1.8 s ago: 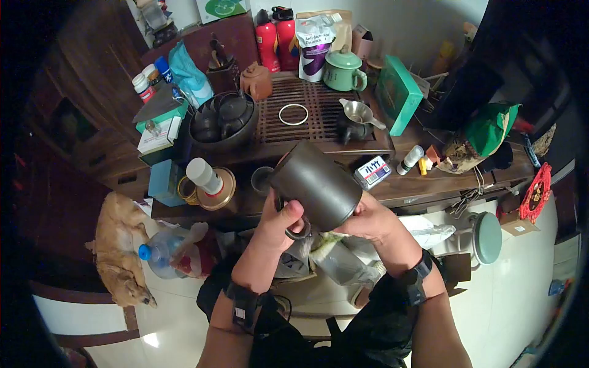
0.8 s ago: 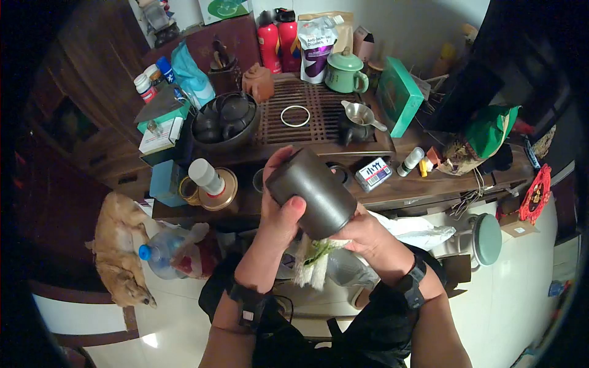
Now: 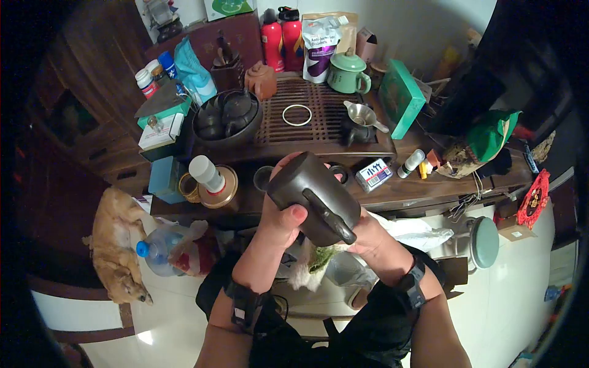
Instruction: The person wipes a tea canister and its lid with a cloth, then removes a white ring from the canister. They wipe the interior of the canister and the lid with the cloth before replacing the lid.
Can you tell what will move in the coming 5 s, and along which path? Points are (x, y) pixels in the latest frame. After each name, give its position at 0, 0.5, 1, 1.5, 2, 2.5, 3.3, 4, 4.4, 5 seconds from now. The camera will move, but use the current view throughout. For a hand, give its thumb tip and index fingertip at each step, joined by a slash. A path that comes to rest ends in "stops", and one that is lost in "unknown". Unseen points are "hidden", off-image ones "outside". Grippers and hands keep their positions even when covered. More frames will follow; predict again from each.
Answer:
dark clay mug with handle: (313, 198) (314, 189) (319, 192) (312, 188) (316, 186) (315, 199) (307, 193) (267, 177) (279, 177) (288, 180)
white and green cloth: (312, 263) (363, 198) (333, 248) (353, 209) (371, 171) (325, 254) (313, 253) (358, 191) (390, 180) (332, 204)
left hand: (301, 211)/(309, 155) (315, 190)/(295, 162) (300, 206)/(300, 157) (310, 187)/(295, 160) (276, 184)/(292, 151) (299, 207)/(304, 158) (283, 180)/(309, 167) (217, 160)/(260, 143) (232, 160)/(279, 148) (236, 161)/(281, 150)
right hand: (331, 238)/(310, 193) (320, 222)/(295, 195) (333, 239)/(314, 192) (313, 231)/(296, 198) (316, 208)/(302, 182) (333, 244)/(309, 207) (326, 238)/(304, 199) (398, 211)/(356, 144) (417, 217)/(390, 131) (361, 230)/(314, 190)

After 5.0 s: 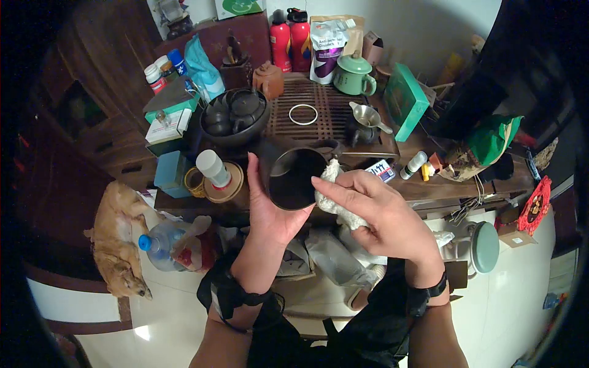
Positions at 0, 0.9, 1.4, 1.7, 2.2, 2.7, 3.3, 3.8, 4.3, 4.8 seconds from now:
dark clay mug with handle: (294, 175) (349, 148) (357, 144) (354, 147) (308, 176) stops
dark clay infuser insert: hidden (308, 178) (308, 178) (296, 170) (267, 153) (291, 158) (308, 169) (308, 170) (306, 166) (315, 164)
white and green cloth: (337, 198) (375, 190) (381, 182) (378, 184) (330, 202) (328, 198) (371, 181) (372, 180) (372, 179) (379, 168)
left hand: (245, 155)/(289, 146) (296, 163)/(280, 145) (315, 199)/(292, 154) (306, 187)/(281, 147) (277, 170)/(248, 130) (306, 178)/(277, 135) (319, 187)/(293, 148) (318, 192)/(287, 146) (318, 186)/(290, 142) (326, 192)/(293, 133)
right hand: (364, 225)/(320, 183) (369, 188)/(372, 164) (378, 178)/(379, 158) (374, 179)/(376, 159) (325, 197)/(326, 180) (322, 196)/(322, 178) (360, 171)/(362, 149) (362, 170)/(363, 148) (362, 169)/(363, 147) (392, 142)/(391, 125)

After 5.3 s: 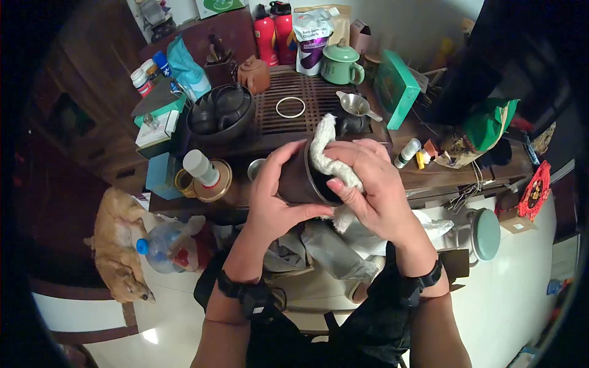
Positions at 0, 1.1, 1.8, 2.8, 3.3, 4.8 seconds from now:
dark clay infuser insert: (304, 173) (307, 184) (314, 175) (314, 174) (316, 169) (309, 181)
white and green cloth: (333, 166) (332, 206) (336, 208) (335, 224) (336, 222) (336, 206)
left hand: (330, 213)/(299, 142) (298, 161)/(300, 148) (316, 177)/(307, 155) (304, 169)/(304, 152) (297, 167)/(295, 146) (301, 172)/(298, 152)
right hand: (330, 190)/(330, 154) (322, 220)/(321, 205) (312, 216)/(314, 182) (315, 220)/(310, 186) (316, 209)/(309, 173) (311, 228)/(310, 193)

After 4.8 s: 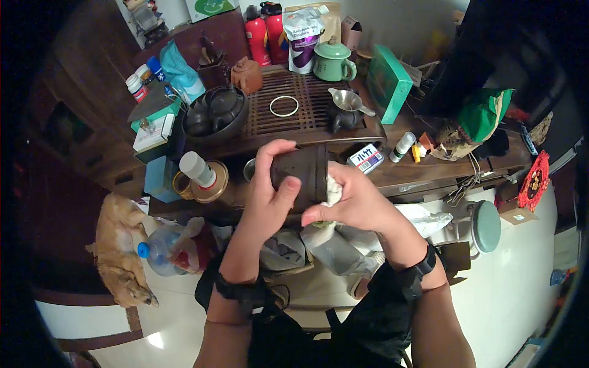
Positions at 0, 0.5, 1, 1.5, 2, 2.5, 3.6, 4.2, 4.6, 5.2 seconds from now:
dark clay mug with handle: (289, 152) (289, 152) (289, 152) (289, 152) (289, 152) (289, 152) (289, 152) (289, 152) (290, 172) (289, 169)
dark clay infuser insert: (301, 177) (291, 183) (288, 199) (279, 203) (268, 143) (249, 140) (286, 160) stops
white and green cloth: (328, 201) (331, 190) (397, 142) (368, 159) (362, 176) (373, 170) (375, 167) (373, 168) (373, 168) (359, 161)
left hand: (292, 168)/(290, 149) (263, 150)/(287, 158) (256, 148)/(292, 164) (255, 150)/(287, 166) (211, 155)/(259, 132) (221, 149)/(246, 129) (303, 177)/(268, 142) (302, 178)/(270, 143) (302, 182)/(272, 143) (306, 180)/(274, 142)
right hand: (304, 223)/(302, 189) (353, 207)/(326, 193) (390, 145)/(393, 112) (360, 159)/(361, 126) (357, 154)/(349, 149) (366, 143)/(359, 141) (367, 142)/(361, 141) (363, 143)/(358, 142) (365, 143)/(358, 142) (377, 121)/(355, 119)

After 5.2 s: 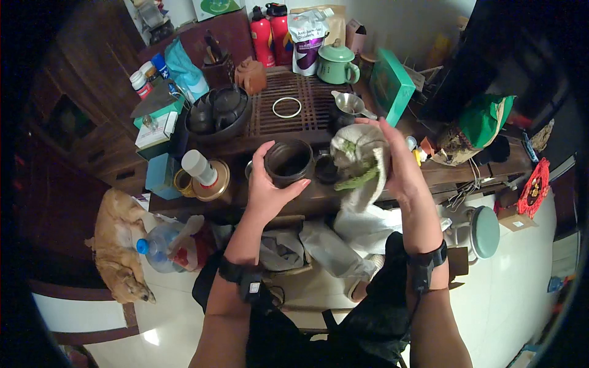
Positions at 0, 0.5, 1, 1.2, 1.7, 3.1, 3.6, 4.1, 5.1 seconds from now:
dark clay mug with handle: (290, 170) (277, 172) (255, 167) (263, 179) (297, 206) (279, 176) (305, 181) (308, 177) (320, 174)
dark clay infuser insert: (288, 160) (270, 155) (246, 145) (251, 148) (284, 168) (259, 149) (299, 148) (304, 147) (325, 133)
white and green cloth: (360, 164) (312, 148) (299, 220) (367, 160) (337, 174) (320, 174) (346, 170) (332, 211) (354, 190)
left hand: (307, 182)/(276, 143) (290, 178)/(269, 138) (256, 169)/(245, 133) (249, 179)/(249, 136) (279, 199)/(297, 149) (278, 176)/(249, 133) (323, 213)/(268, 129) (330, 197)/(266, 128) (319, 209)/(273, 120)
right hand: (378, 125)/(357, 123) (293, 197)/(304, 148) (313, 211)/(313, 181) (413, 132)/(386, 115) (358, 166)/(331, 160) (320, 168)/(323, 126) (348, 134)/(336, 116) (349, 143)/(328, 133) (363, 165)/(351, 107)

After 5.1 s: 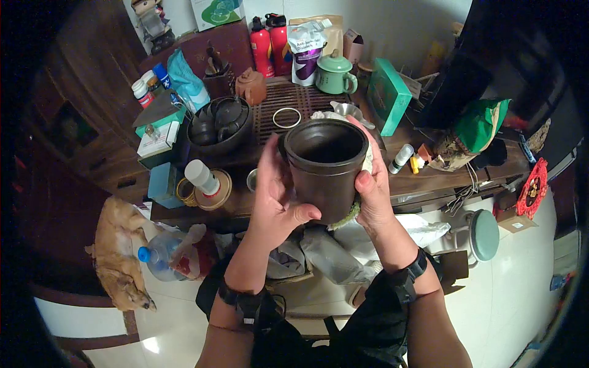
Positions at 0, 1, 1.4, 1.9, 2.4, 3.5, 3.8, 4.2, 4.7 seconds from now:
dark clay mug with handle: (324, 184) (312, 182) (296, 162) (287, 174) (311, 181) (306, 180) (302, 178) (295, 175) (301, 182)
dark clay infuser insert: (326, 144) (313, 146) (295, 137) (284, 152) (312, 170) (308, 166) (302, 165) (294, 159) (301, 167)
white and green cloth: (354, 198) (347, 142) (320, 187) (316, 219) (339, 211) (337, 201) (334, 200) (366, 204) (351, 207)
left hand: (321, 217)/(276, 132) (249, 167)/(266, 176) (247, 164)/(263, 165) (234, 164)/(255, 156) (267, 169)/(282, 163) (283, 183)/(289, 184) (282, 186)/(287, 188) (269, 178)/(275, 182) (277, 182)/(282, 187)
right hand: (362, 175)/(350, 119) (353, 164)/(350, 137) (298, 219)/(277, 204) (328, 217)/(312, 213) (316, 204)/(330, 159) (318, 190)/(320, 155) (316, 187)/(321, 156) (342, 187)/(345, 171) (331, 185)/(345, 175)

